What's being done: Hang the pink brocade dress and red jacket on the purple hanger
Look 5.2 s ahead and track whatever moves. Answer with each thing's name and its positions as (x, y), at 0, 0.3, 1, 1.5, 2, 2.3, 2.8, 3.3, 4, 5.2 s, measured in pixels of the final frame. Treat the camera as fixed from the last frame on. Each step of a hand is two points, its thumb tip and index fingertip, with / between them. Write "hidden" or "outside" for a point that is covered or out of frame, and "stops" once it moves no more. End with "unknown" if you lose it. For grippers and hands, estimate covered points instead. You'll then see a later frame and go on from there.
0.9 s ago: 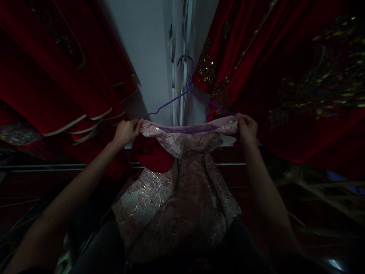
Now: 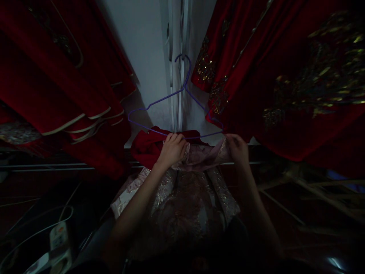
pink brocade dress: (181, 198) (180, 200) (180, 199) (180, 197) (179, 189) stops
purple hanger: (180, 105) (177, 106) (179, 105) (186, 103) stops
left hand: (188, 146)/(187, 145) (179, 148)/(178, 150) (184, 146)/(183, 149) (201, 141)/(201, 143) (135, 118)/(137, 121) (134, 121)/(137, 125) (134, 123)/(136, 126) (151, 107)/(153, 111) (131, 122)/(136, 127) (129, 122)/(132, 128)
right hand: (227, 136)/(226, 136) (232, 134)/(230, 134) (231, 121)/(228, 121) (223, 109)/(223, 109) (222, 107)/(223, 110) stops

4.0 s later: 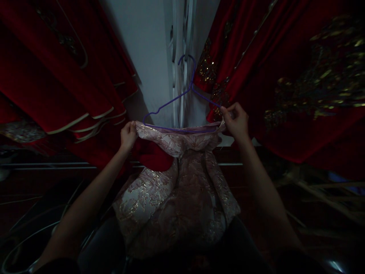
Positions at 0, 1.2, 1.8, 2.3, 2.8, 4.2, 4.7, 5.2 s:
pink brocade dress: (180, 189) (182, 188) (183, 188) (183, 186) (187, 185) (188, 189) (176, 193) (176, 193)
red jacket: (155, 156) (155, 156) (155, 156) (155, 156) hidden (173, 127) (165, 127) (164, 129)
left hand: (134, 122)/(138, 127) (131, 122)/(134, 128) (139, 113)/(143, 117) (138, 112)/(147, 118) unknown
right hand: (223, 108)/(226, 114) (222, 109)/(225, 114) (222, 109)/(224, 114) (219, 111)/(221, 116) (219, 111)/(220, 116) (217, 112)/(217, 118) (188, 117)/(193, 123) (186, 126)/(192, 123)

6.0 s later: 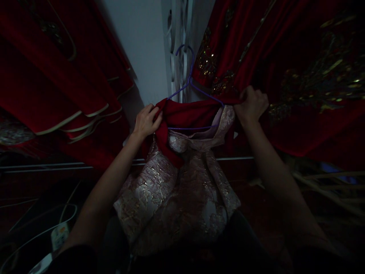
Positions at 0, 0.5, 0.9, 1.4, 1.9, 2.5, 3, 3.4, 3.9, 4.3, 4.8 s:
left hand: (162, 115)/(161, 116) (162, 115)/(161, 116) (165, 116)/(164, 116) (164, 116)/(162, 116) (172, 122)/(168, 119) (179, 133)/(175, 127) (179, 135)/(179, 132) (178, 135)/(181, 131) (183, 135)/(184, 133) (184, 135)/(184, 133) (186, 133)/(185, 133)
right hand: (239, 98)/(238, 97) (247, 111)/(248, 103) (238, 115)/(243, 114) (188, 129)/(194, 128) (195, 126)/(194, 120) (186, 131)/(189, 124) (186, 132)/(185, 125) (186, 131)/(185, 126) (187, 133)/(185, 125) (187, 133)/(188, 125) (188, 132)/(189, 124)

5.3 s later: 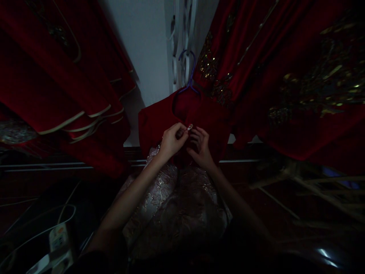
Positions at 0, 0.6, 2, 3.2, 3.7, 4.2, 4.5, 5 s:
left hand: (187, 132)/(188, 132) (189, 132)/(190, 130) (168, 143)/(168, 137) (167, 143)/(166, 140) (169, 151)/(168, 151) (172, 156)/(161, 146) (172, 152)/(161, 146) (169, 151)/(166, 148)
right hand: (186, 148)/(195, 129) (203, 146)/(204, 141) (179, 143)/(177, 139) (172, 139)/(169, 139) (190, 150)/(187, 149) (189, 159)/(188, 153) (189, 161)/(187, 157) (189, 158)/(190, 157)

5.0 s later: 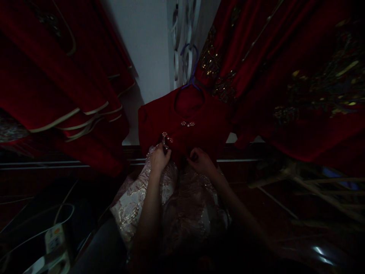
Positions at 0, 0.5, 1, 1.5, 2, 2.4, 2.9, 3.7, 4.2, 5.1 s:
left hand: (169, 150)/(166, 147) (176, 153)/(176, 149) (177, 154)/(178, 151) (177, 156)/(179, 154) (181, 157)/(180, 155) (179, 158)/(182, 155) (179, 160)/(178, 153) (181, 157)/(180, 155) (183, 158)/(181, 157) (172, 139)/(175, 139)
right hand: (189, 159)/(191, 157) (192, 153)/(196, 151) (185, 155)/(190, 151) (185, 153)/(189, 150) (185, 154)/(187, 153) (185, 155)/(186, 154) (192, 150)/(192, 147) (191, 154)/(188, 151) (187, 159)/(186, 154) (193, 162)/(195, 157)

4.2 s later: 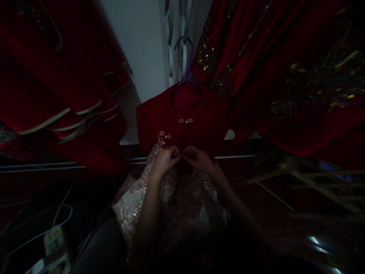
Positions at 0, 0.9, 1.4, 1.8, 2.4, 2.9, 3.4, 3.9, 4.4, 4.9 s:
pink brocade dress: (175, 201) (175, 201) (175, 201) (175, 201) (175, 201) (175, 201) (175, 201) (175, 201) (182, 191) (181, 188)
red jacket: (182, 125) (182, 126) (182, 126) (183, 125) (189, 126) (190, 126) (185, 110) (185, 109) (158, 147) (158, 147)
left hand: (180, 156)/(179, 155) (169, 137)/(172, 138) (166, 138)/(167, 137) (173, 133)/(176, 131) (188, 123)/(191, 121) (185, 121)/(184, 121) (156, 123)/(155, 126) (152, 114)/(146, 110) (147, 108)/(150, 105) (141, 116)/(138, 118)
right hand: (185, 158)/(183, 153) (191, 160)/(192, 155) (189, 160)/(190, 156) (192, 161)/(196, 160) (191, 165)/(193, 160) (195, 130)/(194, 125) (199, 104)/(208, 103) (209, 96)/(217, 101) (226, 105)/(223, 110) (239, 107)/(237, 108)

